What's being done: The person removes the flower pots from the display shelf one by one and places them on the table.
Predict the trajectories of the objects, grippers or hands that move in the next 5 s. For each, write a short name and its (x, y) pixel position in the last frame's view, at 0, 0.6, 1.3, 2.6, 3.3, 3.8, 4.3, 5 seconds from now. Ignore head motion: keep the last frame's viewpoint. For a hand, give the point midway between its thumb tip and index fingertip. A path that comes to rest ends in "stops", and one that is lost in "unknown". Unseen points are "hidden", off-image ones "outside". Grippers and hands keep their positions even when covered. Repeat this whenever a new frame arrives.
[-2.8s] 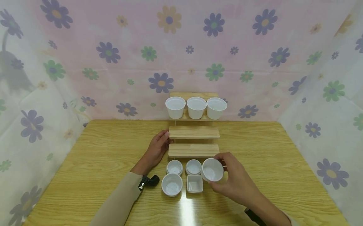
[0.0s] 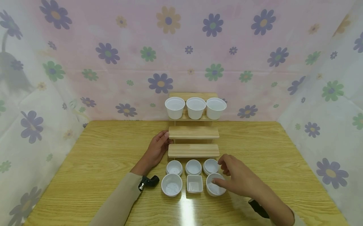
right hand: (211, 173) (216, 152) (218, 130) (216, 111) stops

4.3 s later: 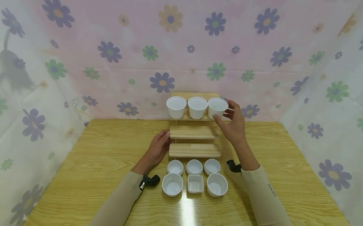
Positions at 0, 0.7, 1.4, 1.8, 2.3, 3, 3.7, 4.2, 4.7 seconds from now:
tall white plastic flower pot: (217, 108) (219, 109) (222, 113) (225, 115) (226, 121) (230, 135) (232, 149) (233, 156) (231, 160)
right hand: (217, 109) (218, 110) (220, 113) (223, 116) (223, 122) (226, 135) (228, 149) (229, 156) (227, 160)

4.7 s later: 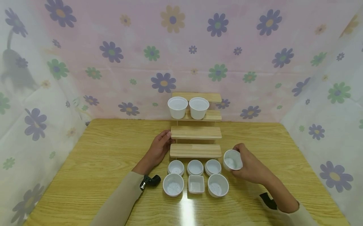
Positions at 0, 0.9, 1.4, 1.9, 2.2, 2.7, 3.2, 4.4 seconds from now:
right hand: (228, 161) (226, 161) (225, 160) (222, 155) (220, 147) (217, 138) (216, 135) (210, 121)

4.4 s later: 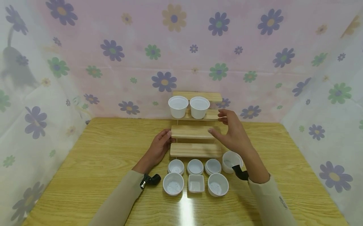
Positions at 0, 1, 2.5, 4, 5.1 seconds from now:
right hand: (211, 121) (206, 111) (200, 107) (197, 107) (203, 109)

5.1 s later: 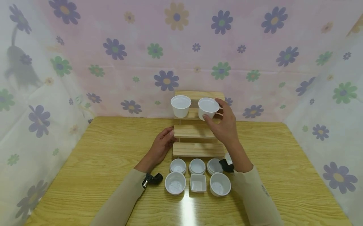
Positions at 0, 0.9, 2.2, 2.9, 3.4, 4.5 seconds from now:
tall white plastic flower pot: (208, 109) (218, 115) (224, 124) (232, 132) (236, 136) (244, 142)
right hand: (206, 108) (216, 115) (221, 124) (228, 132) (233, 136) (241, 142)

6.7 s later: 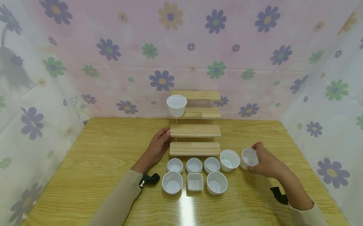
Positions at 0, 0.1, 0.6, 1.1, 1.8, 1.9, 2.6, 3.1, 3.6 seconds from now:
right hand: (246, 159) (246, 159) (246, 159) (245, 159) (244, 157) (243, 155) (239, 139) (234, 133) (226, 126)

